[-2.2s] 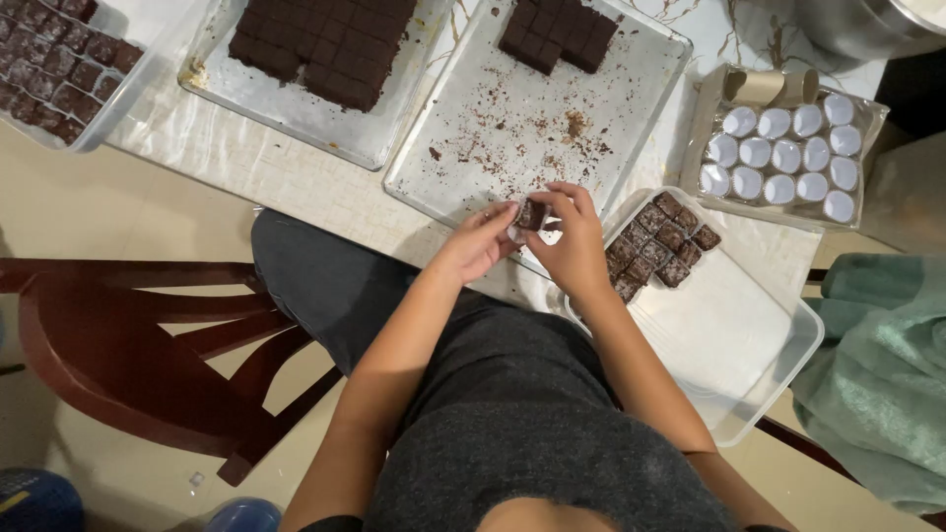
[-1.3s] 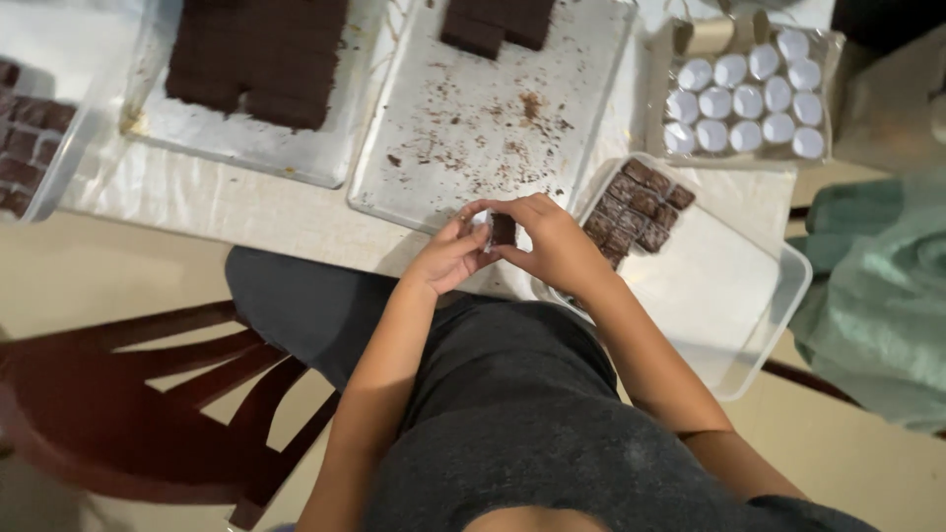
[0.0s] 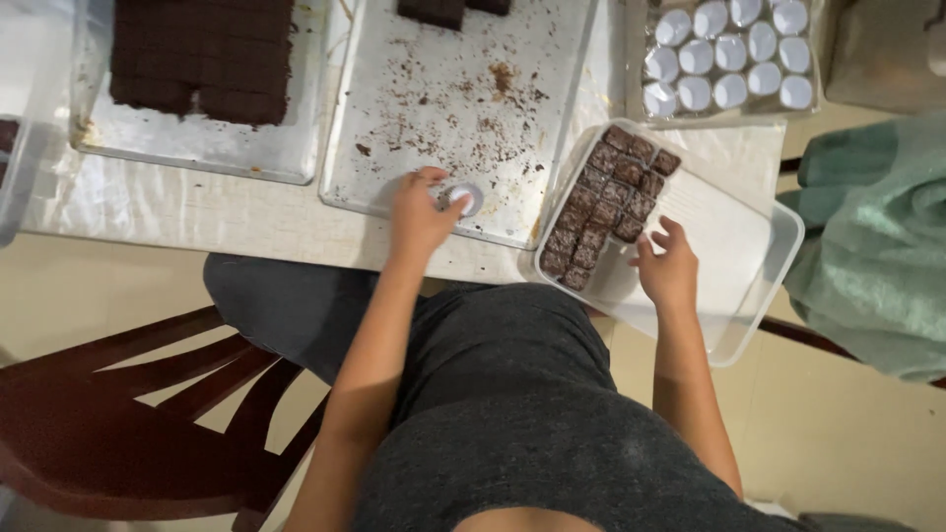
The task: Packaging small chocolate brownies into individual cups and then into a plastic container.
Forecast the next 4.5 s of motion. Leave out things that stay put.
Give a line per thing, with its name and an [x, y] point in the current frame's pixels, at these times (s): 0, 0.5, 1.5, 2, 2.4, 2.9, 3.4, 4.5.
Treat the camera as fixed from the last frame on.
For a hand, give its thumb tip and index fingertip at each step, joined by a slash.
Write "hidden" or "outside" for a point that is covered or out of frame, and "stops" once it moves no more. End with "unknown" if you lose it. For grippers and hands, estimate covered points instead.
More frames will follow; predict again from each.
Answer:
chocolate brownie square: [451, 16] [451, 16] [451, 16] [451, 16] [451, 16] [451, 16] [465, 22] [449, 136]
white paper cup liner: hidden hidden hidden hidden hidden [422, 198] [408, 176] [419, 169]
left hand: [466, 202]/[445, 179] [460, 195]/[454, 193] [465, 213]/[456, 191] [460, 206]/[457, 203] [462, 209]/[466, 200] [429, 187]/[423, 190] [408, 181]/[401, 160] [413, 176]/[398, 152]
right hand: [643, 239]/[663, 220] [653, 225]/[675, 212] [613, 207]/[627, 192] [585, 206]/[601, 187] [539, 210]/[553, 191] [512, 143]/[519, 126] [470, 58]/[444, 10] [456, 135]/[458, 119]

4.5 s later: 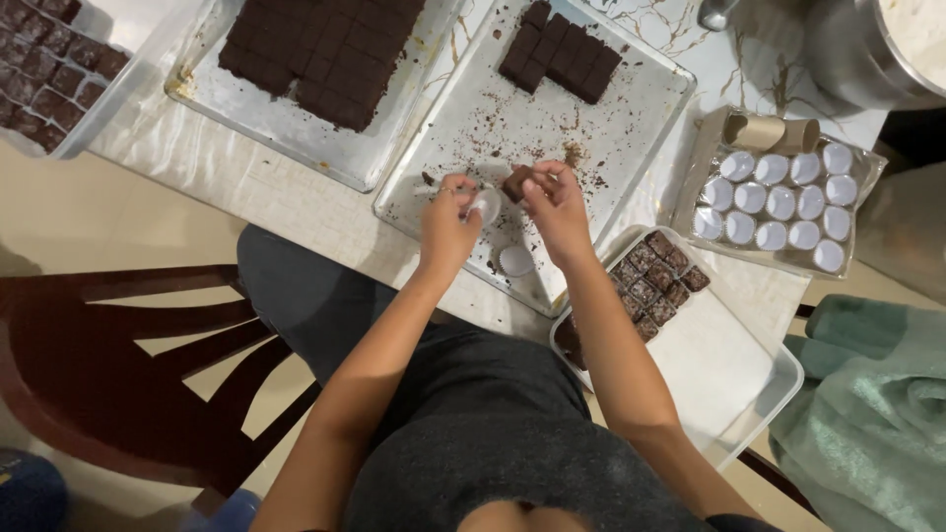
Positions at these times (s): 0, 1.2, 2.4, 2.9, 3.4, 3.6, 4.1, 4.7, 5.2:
chocolate brownie square: [519, 183] [503, 247] [644, 354] [644, 333] [633, 343] stops
chocolate brownie square: [542, 52] [542, 52] [542, 52] [542, 52] [542, 52] [542, 52] [533, 83] [546, 108] [551, 133]
white paper cup liner: [483, 204] [496, 239] [632, 346] [633, 332] [624, 343] hidden hidden hidden hidden
left hand: [476, 209]/[470, 184] [491, 228]/[498, 218] [515, 255]/[525, 237] [506, 251]/[514, 238] [489, 252]/[489, 239] [507, 263]/[503, 243] [502, 262]/[501, 257] [495, 252]/[493, 250] [503, 250]/[507, 247]
right hand: [528, 185]/[533, 172] [508, 259]/[513, 234] [633, 361]/[646, 346] [622, 336]/[653, 326] [665, 275]/[661, 284] [589, 182]/[605, 145] [520, 132]/[524, 93] [534, 128]/[552, 107] [533, 142]/[555, 112]

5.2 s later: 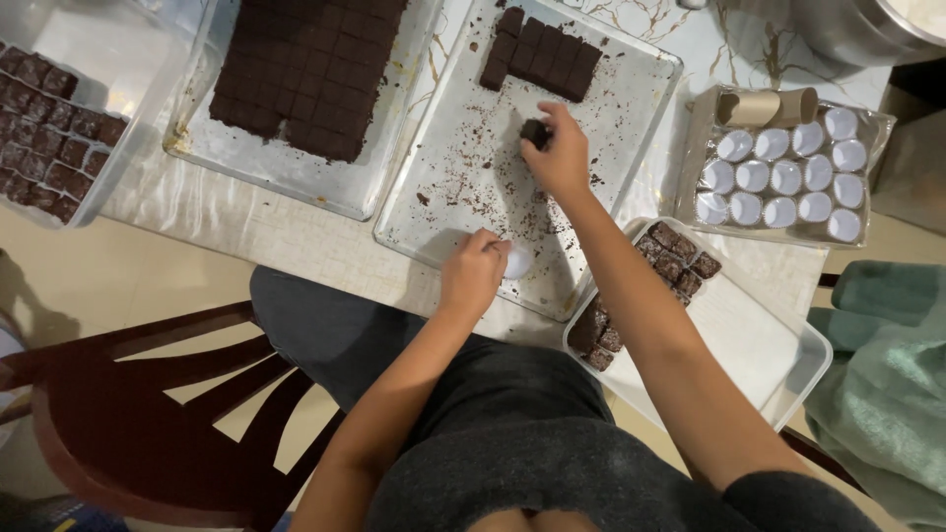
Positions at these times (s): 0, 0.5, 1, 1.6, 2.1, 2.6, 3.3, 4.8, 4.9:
chocolate brownie square: [535, 133] [530, 232] [502, 262] [508, 254] [509, 269] [510, 268] [668, 338] [636, 345] [636, 345]
white paper cup liner: [514, 260] [500, 238] [496, 251] [501, 259] [505, 264] [511, 264] [658, 330] [631, 338] [631, 338]
left hand: [503, 254]/[508, 251] [495, 236]/[483, 225] [491, 237]/[504, 227] [497, 241]/[503, 234] [496, 242]/[507, 235] [493, 238]/[509, 237] [473, 232]/[494, 230] [487, 242]/[504, 240] [485, 244]/[501, 240]
right hand: [523, 141]/[541, 108] [539, 246]/[540, 203] [513, 276]/[515, 243] [514, 271]/[525, 237] [520, 278]/[522, 250] [505, 298]/[515, 247] [662, 352]/[679, 329] [603, 355]/[603, 354] [603, 356]/[603, 352]

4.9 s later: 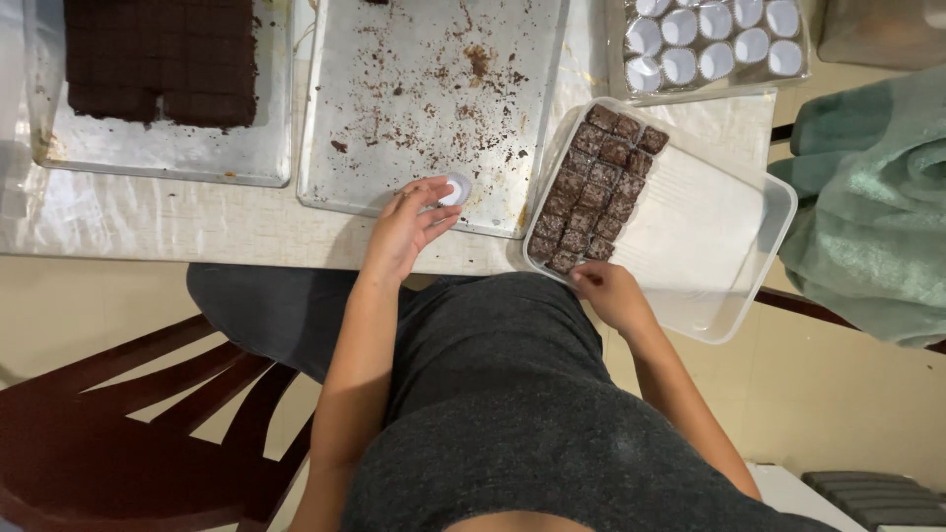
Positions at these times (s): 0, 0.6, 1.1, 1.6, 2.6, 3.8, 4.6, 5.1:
chocolate brownie square: [382, 12] [382, 12] [382, 12] [404, 19] [497, 143] [464, 199] [472, 201] [581, 211]
white paper cup liner: hidden hidden hidden [449, 195] [456, 173] [451, 200] [465, 204] [574, 210]
left hand: [425, 188]/[442, 182] [459, 192]/[447, 171] [447, 203]/[445, 186] [435, 194]/[436, 194] [448, 177]/[435, 185] [445, 182]/[462, 176] [444, 176]/[464, 177] [435, 169]/[467, 168]
right hand: [574, 277]/[575, 274] [590, 167]/[582, 135] [392, 34]/[421, 36] [395, 27]/[424, 27] [503, 153]/[508, 133] [469, 219]/[455, 188] [481, 224]/[472, 179] [583, 230]/[591, 197]

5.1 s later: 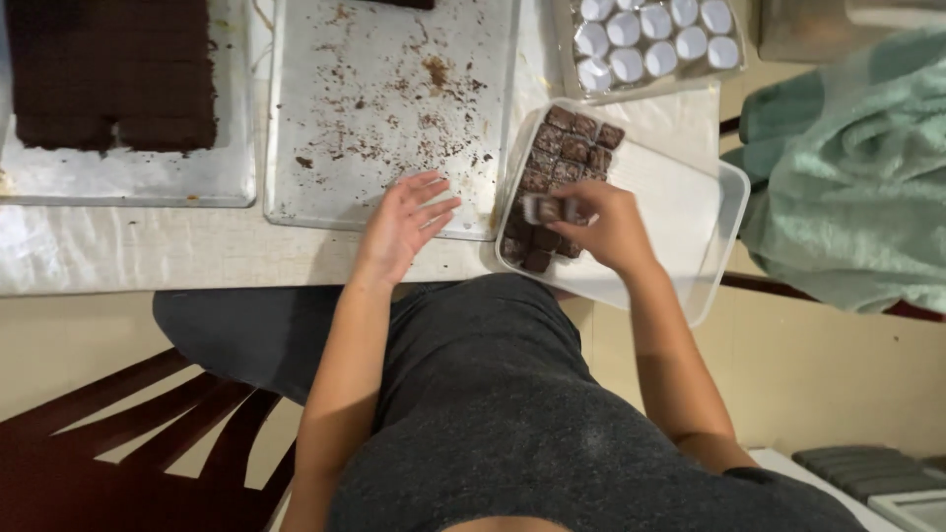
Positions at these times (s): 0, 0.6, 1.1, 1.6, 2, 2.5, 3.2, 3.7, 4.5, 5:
chocolate brownie square: [550, 210] [594, 269] [568, 266] [563, 272] [566, 286] stops
white paper cup liner: [542, 210] [587, 271] [568, 269] [564, 275] [565, 286] stops
short stack of white paper cups: hidden [418, 187] [418, 187] [418, 187] [416, 191] [413, 201] [429, 206] stops
left hand: [404, 179]/[436, 176] [385, 180]/[413, 174] [371, 182]/[388, 172] [387, 179]/[392, 169] [419, 193]/[406, 174] [414, 192]/[405, 190] [411, 195]/[402, 174] [419, 208]/[397, 174] [421, 213]/[398, 180] [419, 213]/[403, 182]
right hand: [553, 228]/[558, 196] [598, 287]/[602, 262] [575, 270]/[593, 246] [562, 278]/[596, 239] [596, 264]/[638, 218] [529, 232]/[557, 195] [531, 229]/[551, 187] [550, 232]/[577, 187] [555, 242]/[583, 197] [557, 242]/[583, 199]

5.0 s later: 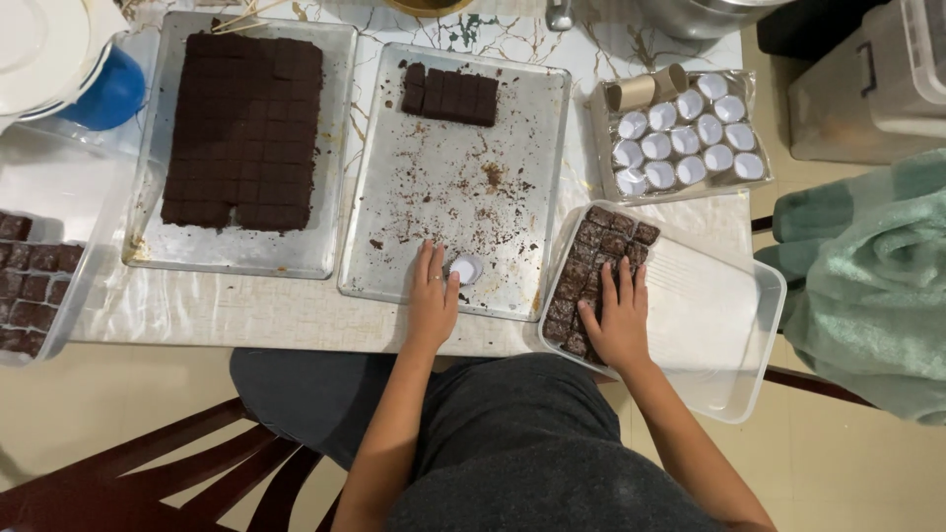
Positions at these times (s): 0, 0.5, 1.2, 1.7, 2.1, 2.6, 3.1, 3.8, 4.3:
left hand: [454, 275]/[440, 247] [453, 274]/[444, 251] [461, 273]/[455, 250] [454, 263]/[447, 251] [459, 275]/[453, 257] [441, 280]/[427, 258] [413, 276]/[363, 254] [448, 272]/[402, 244] [442, 268]/[398, 244]
right hand: [582, 306]/[607, 266] [582, 305]/[606, 265] [587, 291]/[609, 256] [590, 291]/[608, 256] [595, 282]/[607, 254] [626, 256]/[616, 237] [607, 239]/[615, 223] [584, 231]/[595, 210] [575, 246]/[585, 227]

